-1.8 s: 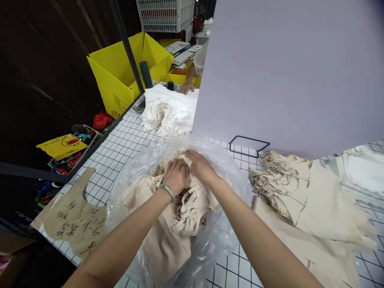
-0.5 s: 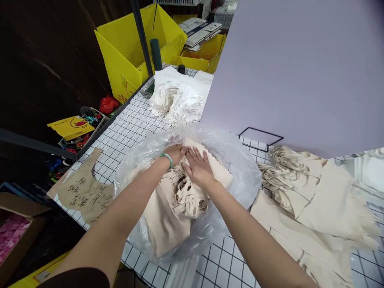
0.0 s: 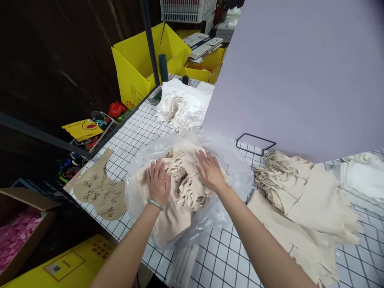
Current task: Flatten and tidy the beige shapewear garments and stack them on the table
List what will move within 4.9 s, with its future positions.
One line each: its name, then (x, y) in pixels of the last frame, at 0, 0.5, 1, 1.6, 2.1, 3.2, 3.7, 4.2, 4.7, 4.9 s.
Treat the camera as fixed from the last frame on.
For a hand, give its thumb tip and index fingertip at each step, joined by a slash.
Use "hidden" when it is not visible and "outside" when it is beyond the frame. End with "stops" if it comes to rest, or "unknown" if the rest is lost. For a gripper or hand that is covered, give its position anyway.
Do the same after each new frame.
bundle of beige garments: (179, 184) (179, 181) (179, 179) (185, 183) (183, 186) (181, 182) (180, 182) (182, 175) (182, 173) (180, 175)
left hand: (169, 171)/(166, 161) (170, 183)/(162, 170) (174, 205)/(167, 185) (127, 165)/(130, 162) (137, 226)/(136, 224) (178, 241)/(172, 237) unknown
right hand: (196, 165)/(194, 154) (202, 175)/(201, 162) (181, 218)/(175, 202) (142, 186)/(141, 174) (168, 217)/(162, 204) (180, 211)/(171, 218) (169, 209)/(167, 206) (173, 202)/(173, 202) (193, 178)/(192, 169) (191, 155)/(190, 147)

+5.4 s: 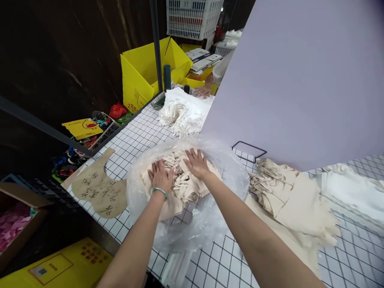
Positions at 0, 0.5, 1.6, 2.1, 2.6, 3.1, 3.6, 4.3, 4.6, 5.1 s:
beige strapped shapewear garment: hidden hidden hidden (323, 243) outside outside outside outside outside outside
left hand: (171, 168)/(160, 160) (169, 168)/(161, 160) (255, 200)/(252, 188) (310, 240)/(326, 234) (293, 252)/(293, 247) outside (248, 270)/(248, 267) (266, 282)/(264, 261) outside/(264, 270) outside
right hand: (185, 159)/(186, 151) (184, 164)/(188, 152) (307, 237)/(310, 240) (317, 247)/(319, 247) outside outside outside outside outside outside/(244, 276)

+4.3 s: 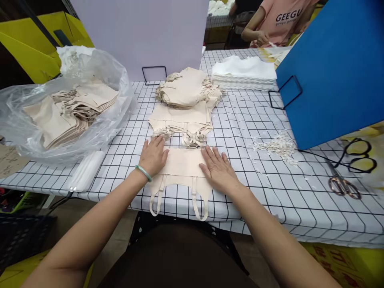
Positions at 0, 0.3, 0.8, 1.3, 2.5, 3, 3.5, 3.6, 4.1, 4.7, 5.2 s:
beige strapped shapewear garment: (181, 170) (181, 170) (181, 174) (179, 169) (179, 169) (179, 169) hidden hidden hidden (181, 169) (187, 220)
beige strapped shapewear garment: hidden hidden hidden hidden (186, 101) (180, 73) (179, 172) (181, 172) (179, 168) (180, 166) (183, 221)
left hand: (166, 151)/(166, 140) (164, 156)/(167, 147) (160, 215)/(156, 215) (167, 184)/(165, 165) (181, 104)/(187, 99) (140, 94)/(136, 90) (154, 157)/(152, 153) (156, 158)/(154, 153) (153, 151)/(151, 152) (152, 157)/(150, 154) (104, 207)/(114, 199)
right hand: (202, 164)/(203, 148) (188, 164)/(188, 147) (153, 173)/(151, 158) (164, 173)/(162, 158) (193, 90)/(191, 91) outside/(240, 0) (216, 147)/(220, 148) (210, 153)/(215, 151) (211, 157)/(214, 148) (205, 158)/(212, 160) (274, 226)/(276, 208)

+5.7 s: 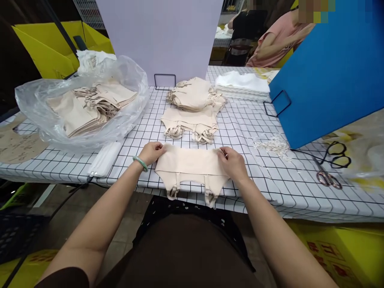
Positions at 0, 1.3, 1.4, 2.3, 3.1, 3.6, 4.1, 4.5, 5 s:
beige strapped shapewear garment: hidden hidden hidden (200, 103) (224, 85) (191, 163) stops
left hand: (168, 148)/(164, 151) (183, 136)/(184, 128) (177, 122)/(178, 116) (193, 110)/(200, 99) (164, 91)/(161, 89) (170, 148)/(165, 146) (165, 145)/(163, 146) (175, 147)/(176, 139) (185, 151)/(186, 143)
right hand: (218, 150)/(218, 151) (205, 150)/(205, 144) (208, 135)/(206, 134) (206, 109)/(202, 110) (290, 56)/(319, 25) (219, 152)/(222, 148) (221, 150)/(221, 145) (209, 151)/(209, 139) (208, 156)/(209, 141)

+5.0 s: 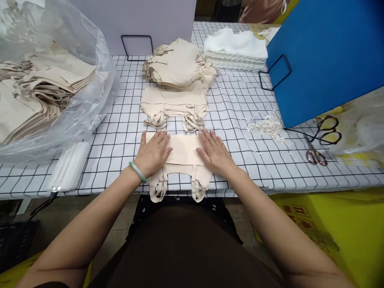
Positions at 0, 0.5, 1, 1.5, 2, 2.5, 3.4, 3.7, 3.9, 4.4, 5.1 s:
left hand: (170, 146)/(170, 134) (157, 168)/(157, 161) (158, 208)/(158, 214) (149, 194)/(149, 194) (163, 171)/(160, 174) (161, 168)/(160, 174) (163, 169)/(161, 173) (161, 168)/(160, 174) (161, 177)/(158, 183) (146, 200)/(149, 202) (190, 157)/(193, 145)
right hand: (197, 148)/(198, 130) (181, 156)/(179, 137) (151, 163)/(143, 149) (156, 156)/(145, 143) (159, 154)/(146, 147) (159, 156)/(146, 147) (159, 155)/(145, 147) (160, 156)/(146, 148) (158, 156)/(145, 148) (150, 162)/(144, 147) (204, 164)/(200, 155)

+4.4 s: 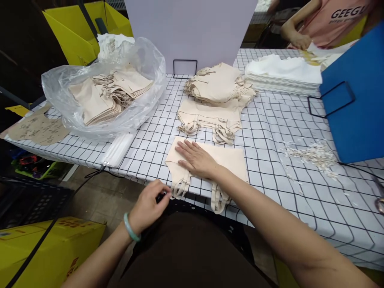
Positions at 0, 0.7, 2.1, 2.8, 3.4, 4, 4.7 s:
beige strapped shapewear garment: hidden hidden hidden hidden (228, 87) (242, 70) (205, 165)
left hand: (169, 192)/(171, 194) (215, 165)/(220, 155) (229, 170)/(234, 156) (185, 115)/(185, 111) (221, 92)/(229, 82) (186, 84)/(187, 82) (179, 149)/(175, 145)
right hand: (178, 161)/(174, 147) (229, 174)/(226, 165) (208, 223)/(207, 214) (236, 134)/(232, 134) (233, 97)/(232, 97) (321, 19)/(320, 19) (238, 157)/(241, 153)

